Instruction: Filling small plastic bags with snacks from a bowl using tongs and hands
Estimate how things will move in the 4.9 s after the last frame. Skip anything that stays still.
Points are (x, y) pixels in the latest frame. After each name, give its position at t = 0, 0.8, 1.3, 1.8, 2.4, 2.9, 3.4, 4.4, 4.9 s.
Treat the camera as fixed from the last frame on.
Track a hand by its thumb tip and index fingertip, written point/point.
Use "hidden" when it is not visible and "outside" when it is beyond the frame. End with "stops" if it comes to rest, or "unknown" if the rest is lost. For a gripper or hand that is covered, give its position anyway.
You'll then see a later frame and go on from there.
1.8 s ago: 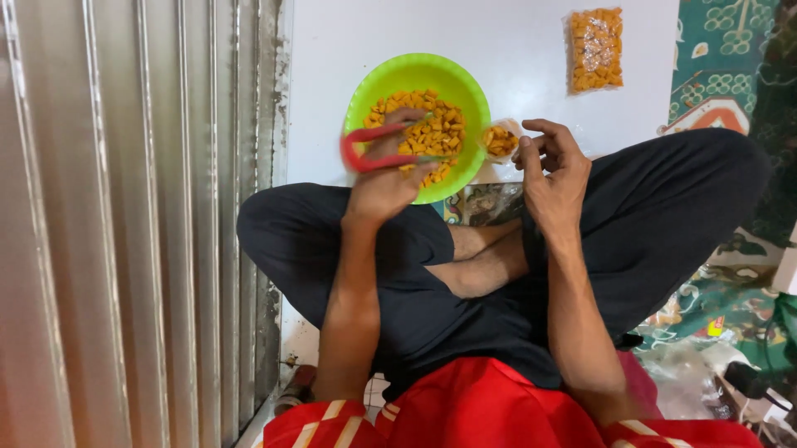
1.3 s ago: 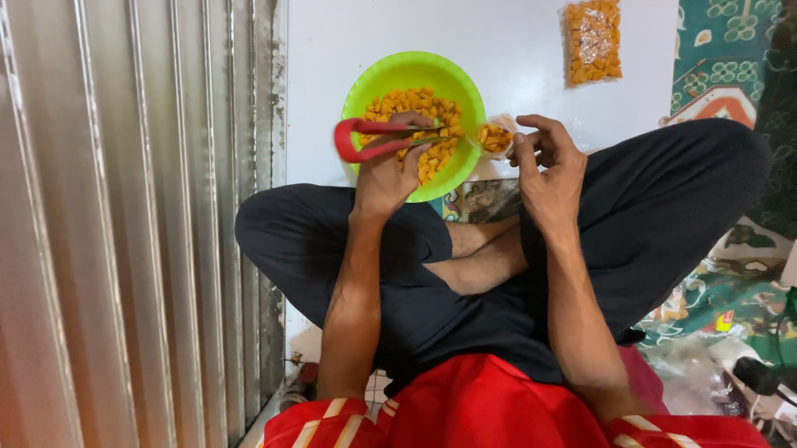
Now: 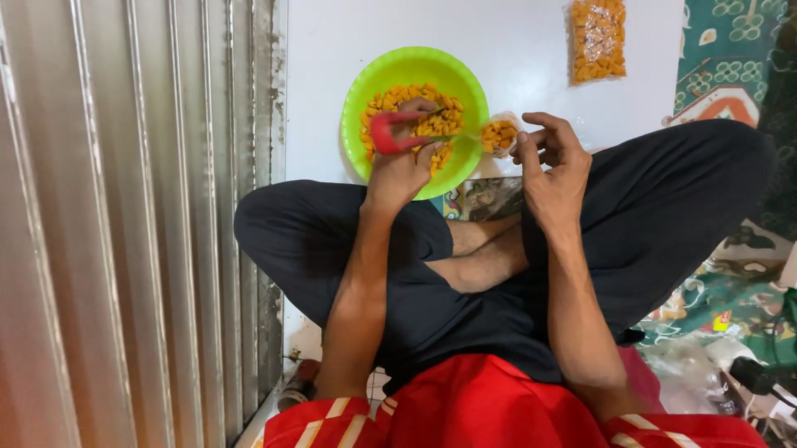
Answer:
red-handled metal tongs: (408, 131) (349, 155) (400, 182) (438, 199) (341, 101) (404, 78) stops
small clear plastic bag of orange snacks: (499, 136) (501, 137) (504, 139) (505, 135) (497, 134) (522, 144) (498, 155) (479, 167) (473, 164)
left hand: (440, 135)/(434, 110) (409, 143)/(397, 121) (470, 161)/(455, 140) (481, 199)/(488, 142) (399, 133)/(350, 102) (434, 126)/(362, 92) (507, 183)/(489, 132) (488, 168)/(478, 137) (490, 201)/(466, 165)
right hand: (525, 134)/(525, 117) (529, 134)/(528, 117) (529, 134)/(526, 118) (527, 136)/(525, 119) (525, 139)/(525, 125) (562, 121)/(550, 126) (548, 126)/(510, 74) (486, 114)/(468, 121) (470, 100)/(453, 109)

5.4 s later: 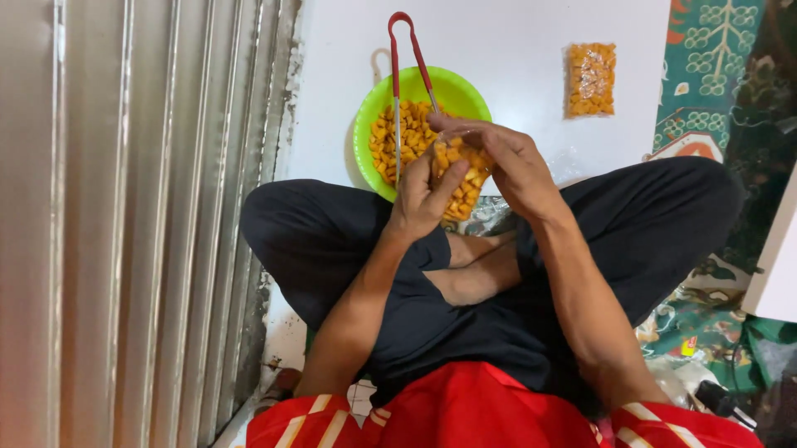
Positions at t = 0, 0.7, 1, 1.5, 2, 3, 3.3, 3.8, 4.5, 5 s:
small clear plastic bag of orange snacks: (461, 178) (467, 184) (464, 184) (468, 197) (458, 196) (477, 199) (478, 200) (473, 194) (463, 206) (479, 199)
left hand: (465, 175)/(462, 147) (465, 166)/(462, 152) (448, 144)/(448, 156) (451, 148)/(456, 168) (445, 145)/(449, 162) (443, 166)/(452, 166) (445, 164)/(459, 160) (435, 158)/(456, 156) (462, 149)/(475, 148) (480, 175)/(483, 166)
right hand: (485, 130)/(442, 139) (470, 132)/(445, 120) (475, 144)/(461, 131) (466, 140)/(455, 162) (458, 140)/(460, 181) (472, 151)/(485, 172) (472, 151)/(478, 165) (486, 139)/(478, 150) (475, 162)/(460, 171) (492, 147)/(492, 141)

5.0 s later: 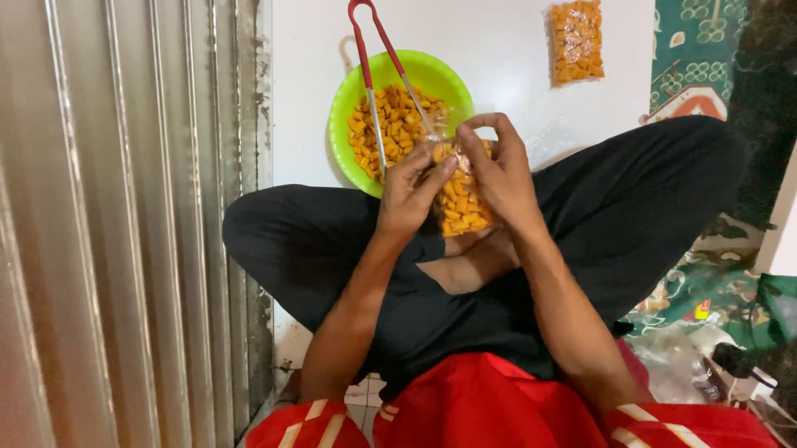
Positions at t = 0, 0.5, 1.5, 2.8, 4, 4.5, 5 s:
left hand: (456, 165)/(459, 155) (416, 155)/(433, 144) (435, 155)/(453, 139) (437, 151)/(458, 136) (442, 152)/(455, 142) (433, 154)/(449, 144) (446, 157)/(459, 149)
right hand: (466, 134)/(466, 128) (430, 144)/(438, 132) (454, 135)/(461, 156) (451, 145)/(462, 145) (456, 147)/(460, 145) (447, 144)/(456, 137) (464, 145)/(467, 130)

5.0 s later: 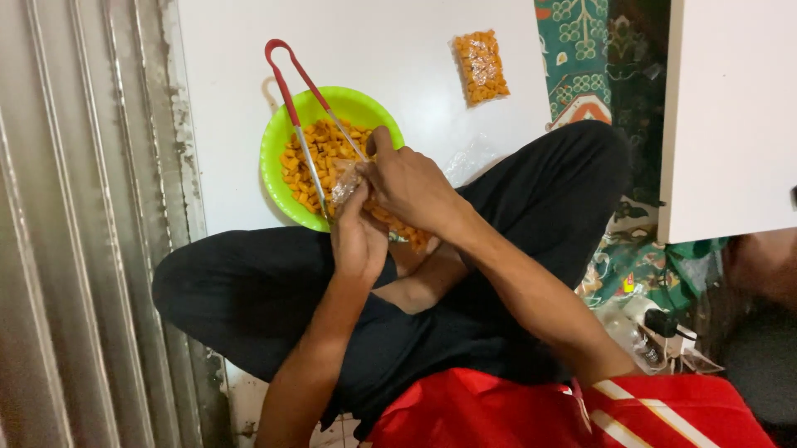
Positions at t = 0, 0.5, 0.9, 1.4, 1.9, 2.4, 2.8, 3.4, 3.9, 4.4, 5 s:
small clear plastic bag of orange snacks: (386, 214) (387, 215) (391, 218) (395, 221) (417, 232) (398, 209) (389, 207) (376, 208) (372, 204) (375, 209) (402, 203)
left hand: (361, 183)/(372, 174) (357, 181)/(372, 169) (354, 176)/(370, 165) (364, 183)/(379, 175) (302, 174)/(342, 163) (398, 202)/(391, 191) (386, 189)/(382, 169) (351, 186)/(364, 180) (348, 183)/(357, 173) (326, 177)/(353, 176) (409, 207)/(399, 217)
right hand: (374, 170)/(375, 156) (364, 164)/(375, 156) (376, 177)/(385, 175) (383, 182)/(385, 169) (398, 190)/(398, 172) (401, 162)/(395, 176) (398, 159)/(392, 171) (360, 187)/(365, 163) (354, 179)/(361, 163) (358, 186)/(362, 170) (404, 181)/(400, 181)

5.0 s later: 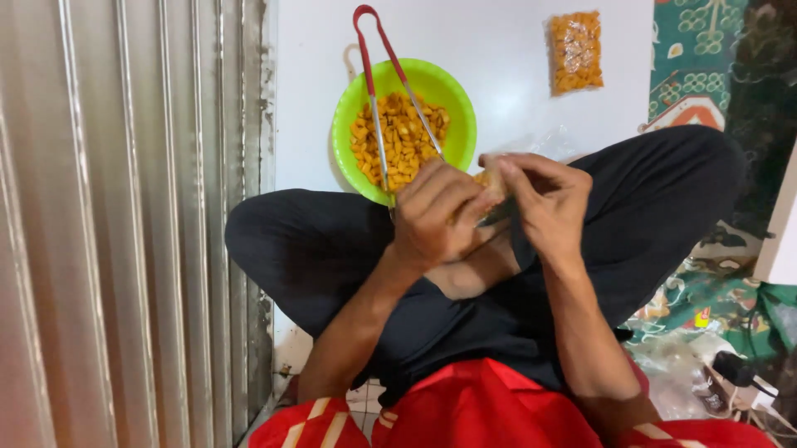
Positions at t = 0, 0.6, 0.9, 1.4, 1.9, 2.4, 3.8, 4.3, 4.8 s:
small clear plastic bag of orange snacks: (489, 184) (534, 181) (539, 196) (549, 199) (553, 203) (535, 203) (547, 193) (546, 183) (560, 199)
left hand: (498, 190)/(484, 198) (513, 164)/(506, 194) (528, 171)/(519, 208) (526, 185)/(508, 205) (543, 196)/(576, 179) (530, 218)/(529, 178) (543, 210)/(534, 208) (544, 207)/(531, 202) (558, 221)/(548, 216)
right hand: (494, 161)/(489, 161) (593, 143)/(542, 138) (583, 164)/(577, 143) (587, 162)/(567, 175) (579, 157)/(560, 184) (560, 179)/(556, 124) (554, 164)/(542, 148) (569, 160)/(557, 147) (568, 175)/(565, 144)

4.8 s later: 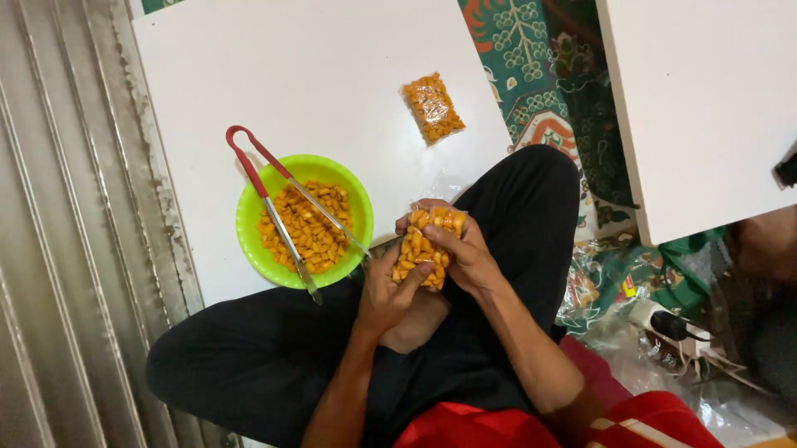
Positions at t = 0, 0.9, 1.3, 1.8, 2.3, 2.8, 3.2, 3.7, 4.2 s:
small clear plastic bag of orange snacks: (427, 246) (420, 251) (422, 248) (414, 246) (407, 243) (387, 266) (391, 257) (405, 239) (405, 236)
left hand: (433, 265)/(427, 262) (422, 259)/(408, 272) (428, 255)/(412, 276) (418, 251)/(404, 273) (371, 243)/(365, 228) (379, 239)/(377, 237) (379, 243)/(382, 237) (398, 246)/(392, 239) (410, 260)/(370, 212)
right hand: (421, 227)/(414, 200) (409, 232)/(409, 221) (408, 222)/(411, 220) (415, 210)/(411, 222) (417, 221)/(404, 231) (386, 254)/(383, 250) (396, 242)/(392, 241) (413, 234)/(409, 218) (414, 233)/(413, 221)

